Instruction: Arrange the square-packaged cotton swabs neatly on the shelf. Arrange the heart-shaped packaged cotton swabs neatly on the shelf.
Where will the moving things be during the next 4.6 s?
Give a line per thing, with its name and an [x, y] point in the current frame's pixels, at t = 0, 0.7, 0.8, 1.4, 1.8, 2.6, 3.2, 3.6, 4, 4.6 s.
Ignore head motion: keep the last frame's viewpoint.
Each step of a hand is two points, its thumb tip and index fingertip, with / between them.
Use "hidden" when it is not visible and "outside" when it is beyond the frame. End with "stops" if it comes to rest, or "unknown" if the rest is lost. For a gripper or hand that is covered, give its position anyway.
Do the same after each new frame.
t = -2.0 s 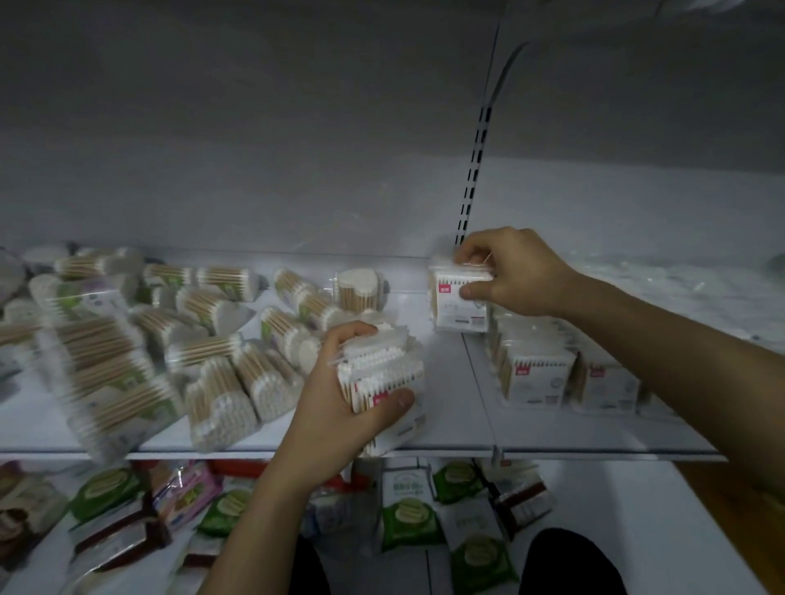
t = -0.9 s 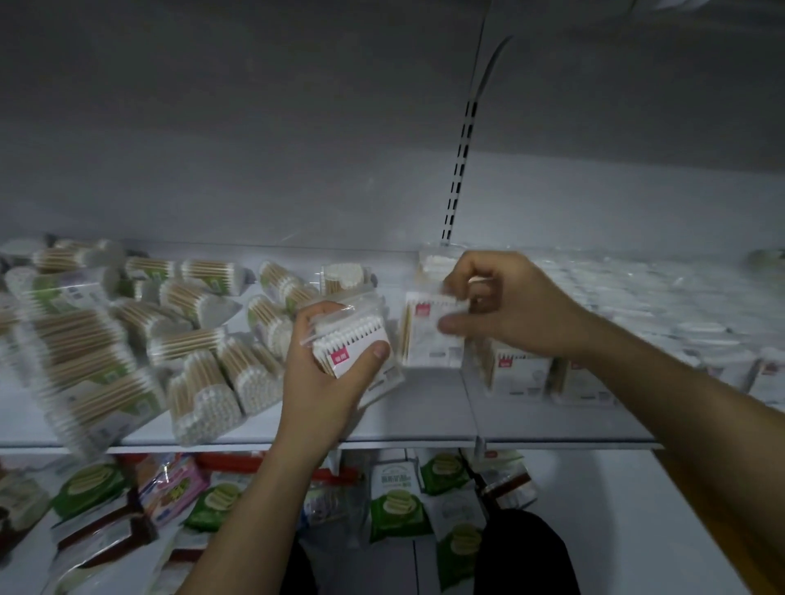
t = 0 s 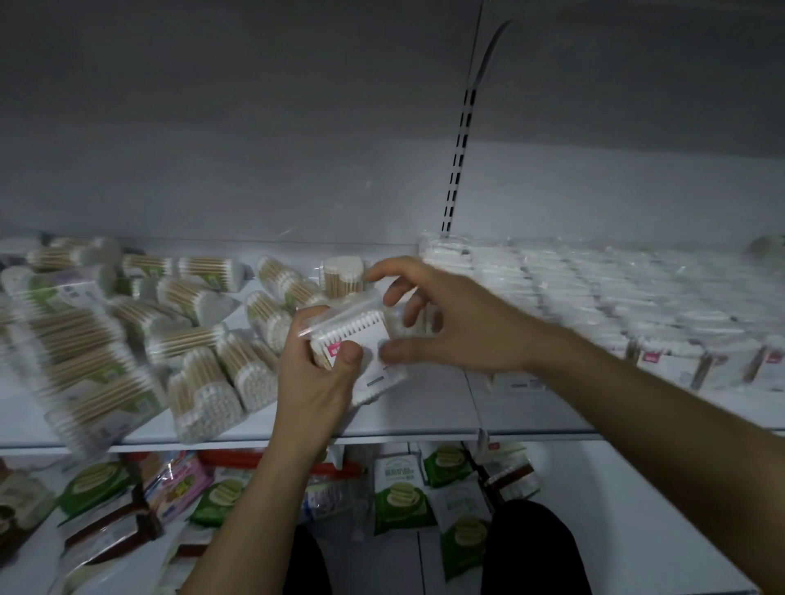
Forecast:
square cotton swab pack: [362, 352] [448, 318] [446, 322] hidden hidden hidden hidden hidden hidden hidden
square cotton swab pack: hidden [354, 353] [357, 353] [389, 342] [454, 338] hidden hidden hidden hidden hidden
square cotton swab pack: hidden hidden hidden [338, 342] [355, 338] [451, 346] [454, 351] stops
left hand: [366, 323]/[345, 311] [351, 362]/[346, 326] [350, 362]/[347, 325] [380, 346]/[350, 315] [353, 361]/[350, 313] [417, 382]/[397, 312] [437, 392]/[414, 324] [434, 392]/[417, 342] [271, 399]/[267, 356] [198, 300]/[206, 276]
right hand: [377, 352]/[366, 286] [442, 315]/[445, 287] [442, 315]/[446, 291] [402, 333]/[398, 295] [456, 329]/[458, 305] [455, 341]/[452, 304] [470, 330]/[471, 296] [487, 398]/[476, 374] [380, 417]/[367, 375] [288, 336]/[276, 306]

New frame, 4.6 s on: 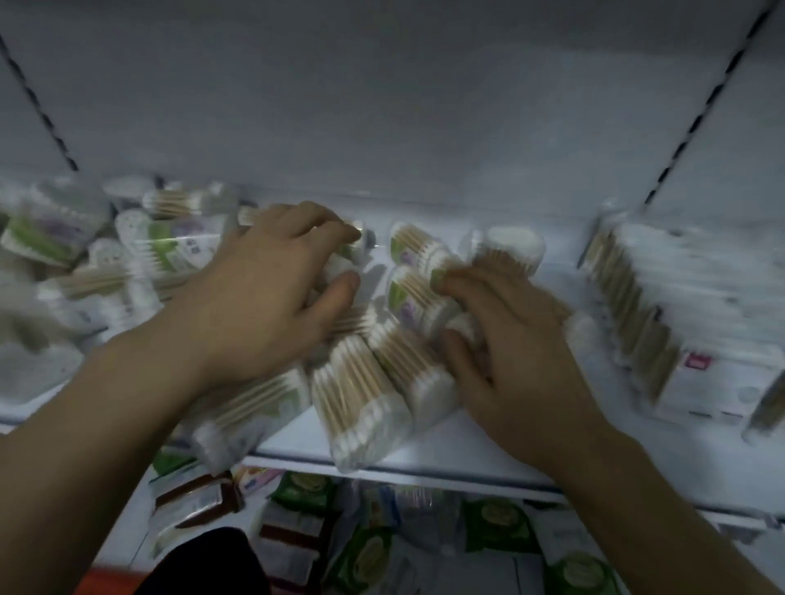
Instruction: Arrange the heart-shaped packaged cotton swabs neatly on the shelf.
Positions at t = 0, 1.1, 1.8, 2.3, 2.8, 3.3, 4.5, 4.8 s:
heart-shaped cotton swab box: [415, 372] [415, 372] [459, 387] [440, 308] [307, 156] [226, 160] [305, 90] [307, 120]
heart-shaped cotton swab box: [358, 405] [358, 405] [413, 378] [378, 316] [306, 246] [275, 263] [310, 179] [323, 203]
heart-shaped cotton swab box: hidden hidden hidden hidden [330, 332] [330, 327] [401, 215] [418, 209]
left hand: [356, 273]/[348, 240] [400, 508]/[447, 334] [447, 419]/[475, 324] [416, 336]/[429, 254] [305, 206]/[305, 152] [224, 195]/[239, 154] [315, 122]/[305, 88] [320, 149]/[313, 122]
right hand: [455, 331]/[441, 288] [471, 322]/[463, 289] [498, 313]/[474, 295] [522, 305]/[495, 276] [305, 354]/[338, 281] [301, 358]/[350, 307] [401, 216]/[412, 190] [430, 228]/[418, 188]

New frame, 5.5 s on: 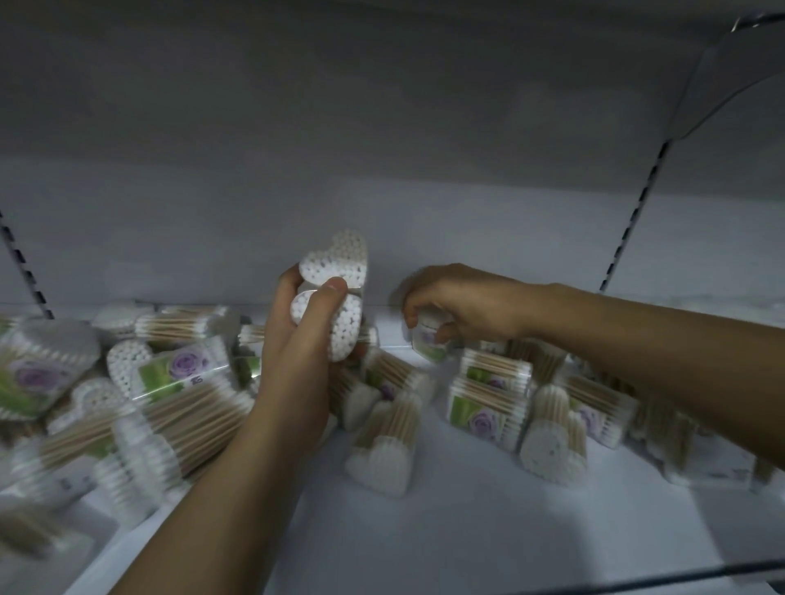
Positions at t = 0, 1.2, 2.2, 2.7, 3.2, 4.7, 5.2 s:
heart-shaped cotton swab box: [336, 261] [421, 287] [396, 327] [402, 317] stops
heart-shaped cotton swab box: [329, 320] [326, 318] [327, 313] [329, 317] [330, 319] [400, 324] [407, 352]
heart-shaped cotton swab box: [432, 335] [451, 310] stops
heart-shaped cotton swab box: [397, 377] [397, 377] [397, 377] [410, 390] [452, 316] [467, 357] [467, 357]
left hand: [344, 283]/[339, 265] [331, 272]/[331, 272] [331, 271]/[344, 290] [334, 267]/[349, 296] [333, 272]/[350, 298] [361, 276]/[371, 287] [334, 307]/[348, 295]
right hand: [434, 340]/[412, 320] [431, 288]/[433, 247] [394, 334]/[400, 299] [409, 434]/[378, 382] [452, 309]/[447, 269] [397, 354]/[376, 280] [386, 360]/[423, 314]

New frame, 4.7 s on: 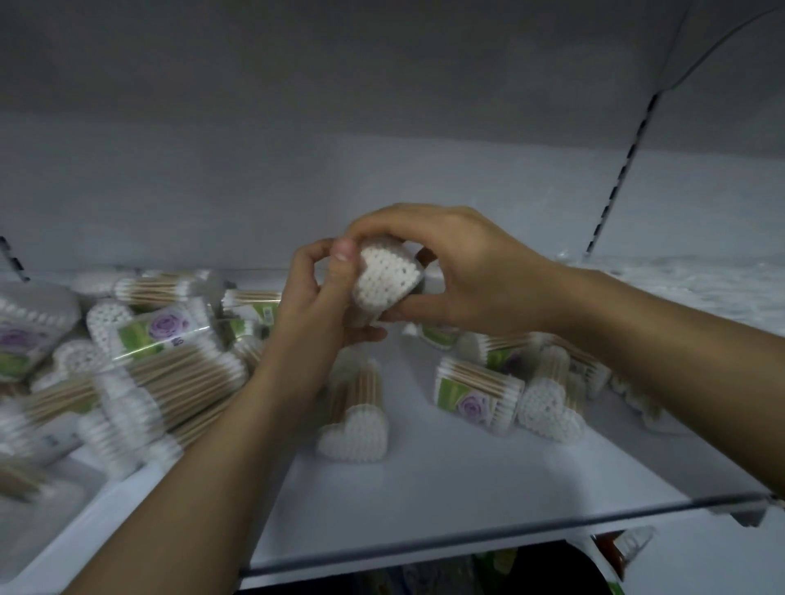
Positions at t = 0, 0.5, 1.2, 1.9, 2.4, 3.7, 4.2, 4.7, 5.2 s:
heart-shaped cotton swab box: [383, 277] [392, 311] [402, 297] stops
heart-shaped cotton swab box: [355, 415] [355, 415] [355, 415] [373, 409] [418, 344] [405, 329] [404, 330] [407, 331] [410, 326]
heart-shaped cotton swab box: [477, 394] [477, 394] [477, 394] [487, 393] [510, 389] [482, 326] [458, 336] [463, 335] [471, 321]
left hand: [342, 229]/[354, 244] [316, 263]/[330, 250] [381, 314]/[386, 311] [370, 463]/[383, 387] [428, 343]/[413, 299] [411, 347]/[400, 307] [411, 347]/[399, 307] [416, 346]/[397, 301] [456, 352]/[467, 323]
right hand: [380, 307]/[357, 234] [371, 319]/[408, 273] [458, 363]/[459, 331] [471, 408]/[483, 363] [474, 408]/[491, 359] [475, 339]/[473, 282] [436, 351]/[442, 274] [457, 345]/[450, 271] [519, 311]/[493, 288]

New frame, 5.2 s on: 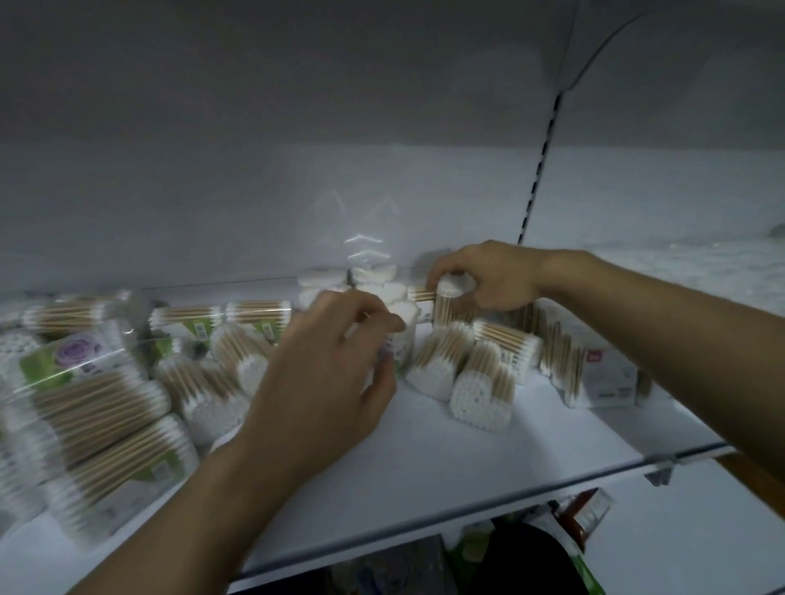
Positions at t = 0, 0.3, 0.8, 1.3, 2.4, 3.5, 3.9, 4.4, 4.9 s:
heart-shaped cotton swab box: [455, 301] [469, 275] [470, 262] [442, 322] [404, 372] [400, 365] stops
heart-shaped cotton swab box: [439, 359] [449, 353] [436, 354] [338, 384] [326, 383] [338, 378] stops
heart-shaped cotton swab box: [421, 303] [421, 303] [421, 303] [421, 303] [421, 303] [433, 287] [485, 235] [437, 251] [422, 279]
heart-shaped cotton swab box: [483, 386] [483, 386] [483, 386] [483, 386] [483, 386] [483, 386] [498, 388] [460, 313] [376, 226]
left hand: [380, 351]/[390, 322] [429, 405]/[456, 347] [429, 382]/[434, 330] [322, 419]/[310, 360] [342, 419]/[322, 355] [354, 401]/[335, 334] [459, 430]/[488, 383] [479, 336]/[487, 277] [373, 235]/[377, 214]
right hand: [451, 306]/[427, 286] [475, 257]/[452, 236] [481, 238]/[461, 227] [436, 338]/[431, 292] [393, 385]/[418, 325] [430, 296]/[412, 269] [481, 222]/[462, 185] [438, 268]/[424, 235] [409, 289]/[416, 260]

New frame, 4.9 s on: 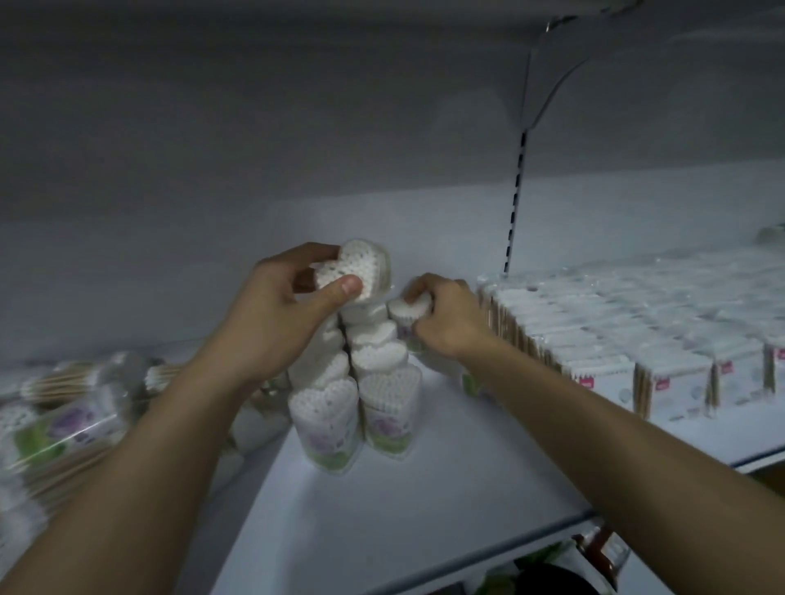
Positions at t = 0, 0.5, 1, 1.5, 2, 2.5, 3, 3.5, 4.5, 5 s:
heart-shaped cotton swab box: [356, 274] [377, 266] [431, 297] [417, 339] [409, 333] [409, 333] [409, 333] [409, 333] [409, 333] hidden
heart-shaped cotton swab box: [473, 383] [473, 383] [473, 383] [473, 383] [473, 383] [448, 350] [426, 367] [424, 368] [424, 368] hidden
heart-shaped cotton swab box: [98, 486] [98, 486] [98, 486] [98, 486] [98, 486] [98, 486] [98, 486] [98, 486] [126, 451] [259, 349]
heart-shaped cotton swab box: [106, 555] [106, 555] [106, 555] [106, 555] [106, 555] [106, 555] [106, 555] [106, 555] [106, 555] [107, 518]
left hand: [354, 282]/[357, 262] [380, 269]/[371, 257] [371, 301]/[368, 279] [391, 348]/[379, 323] [391, 349]/[373, 338] [385, 351]/[376, 325] [369, 340]/[369, 320] [343, 309]/[338, 291] outside [100, 577]/[69, 509]
right hand: [400, 326]/[404, 298] [401, 304]/[403, 235] [418, 299]/[441, 261] [405, 350]/[432, 317] [445, 351]/[444, 324] [444, 368]/[422, 330] [420, 389]/[410, 299] [437, 341]/[420, 290] [30, 508]/[44, 448] [263, 336]/[229, 302]

